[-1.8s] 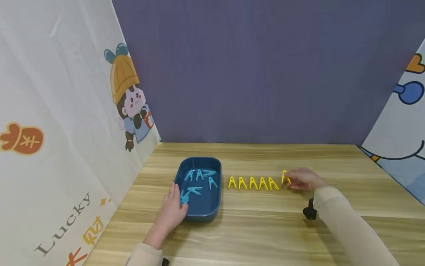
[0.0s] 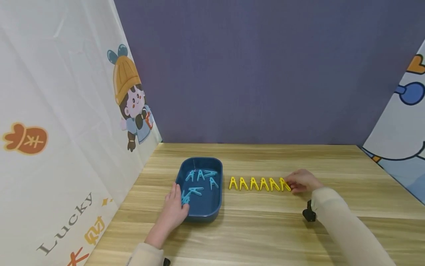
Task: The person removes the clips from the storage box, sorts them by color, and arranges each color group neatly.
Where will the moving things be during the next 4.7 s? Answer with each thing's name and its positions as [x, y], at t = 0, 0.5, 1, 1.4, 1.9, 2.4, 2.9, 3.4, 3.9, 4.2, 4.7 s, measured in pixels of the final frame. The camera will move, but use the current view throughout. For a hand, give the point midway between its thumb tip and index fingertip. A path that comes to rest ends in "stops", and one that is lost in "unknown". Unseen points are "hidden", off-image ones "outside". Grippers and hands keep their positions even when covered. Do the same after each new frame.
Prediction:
light blue clothespin: [201, 175] [201, 175] [201, 175] [201, 175] [201, 175] [201, 175] [201, 175] [201, 175] [199, 174] [197, 174] [196, 165]
right hand: [288, 182] [270, 167] [236, 168] [212, 175] [198, 173] [191, 173] [199, 172] [205, 175] [205, 178] [206, 177] [202, 169]

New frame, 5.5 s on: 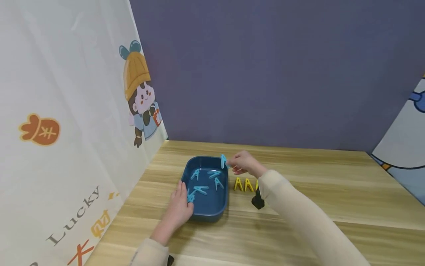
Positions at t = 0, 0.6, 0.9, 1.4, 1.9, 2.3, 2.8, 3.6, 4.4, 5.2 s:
light blue clothespin: [224, 161] [239, 170] [244, 180] [243, 198] [241, 203] [240, 204] stops
right hand: [230, 165] [244, 176] [250, 185] [248, 202] [245, 207] [245, 209] [242, 190] [214, 174] [201, 171] [199, 175]

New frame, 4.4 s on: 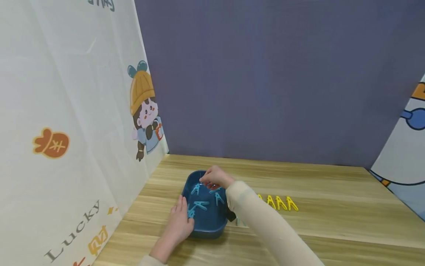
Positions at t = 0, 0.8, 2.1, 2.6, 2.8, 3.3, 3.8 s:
light blue clothespin: [196, 189] [196, 189] [191, 190] [194, 186] [196, 181] [208, 173] [225, 176]
right hand: [202, 184] [199, 187] [195, 193] [197, 190] [200, 184] [211, 176] [230, 179]

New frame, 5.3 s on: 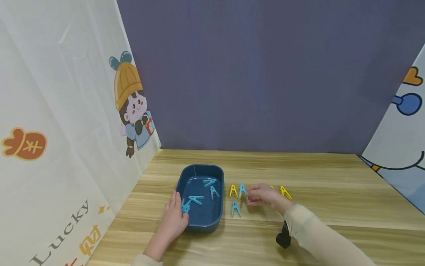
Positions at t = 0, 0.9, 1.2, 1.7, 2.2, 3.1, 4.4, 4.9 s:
light blue clothespin: [242, 191] [245, 205] stops
right hand: [248, 194] [251, 206] [251, 209] [251, 210] [251, 212] [245, 194] [197, 180] [190, 175]

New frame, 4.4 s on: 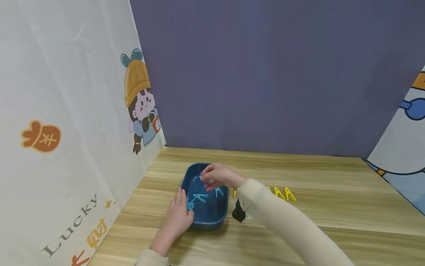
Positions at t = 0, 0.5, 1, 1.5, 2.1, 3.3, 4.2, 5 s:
light blue clothespin: [201, 197] [201, 197] [201, 197] [201, 197] [200, 199] [195, 189] [198, 185] [212, 181]
right hand: [202, 179] [196, 173] [196, 177] [193, 190] [198, 192] [194, 183] [199, 179] [219, 173]

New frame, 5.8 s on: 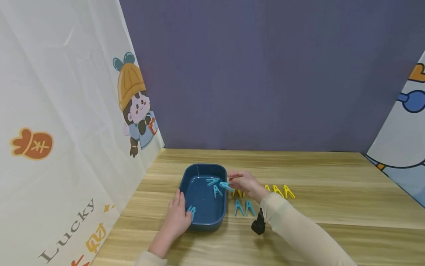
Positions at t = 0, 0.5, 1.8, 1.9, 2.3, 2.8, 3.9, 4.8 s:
light blue clothespin: [226, 186] [227, 187] [240, 186] [242, 186] [247, 186] [254, 191] [259, 204] [260, 207]
right hand: [231, 181] [227, 184] [239, 182] [241, 182] [247, 182] [255, 187] [262, 202] [262, 205]

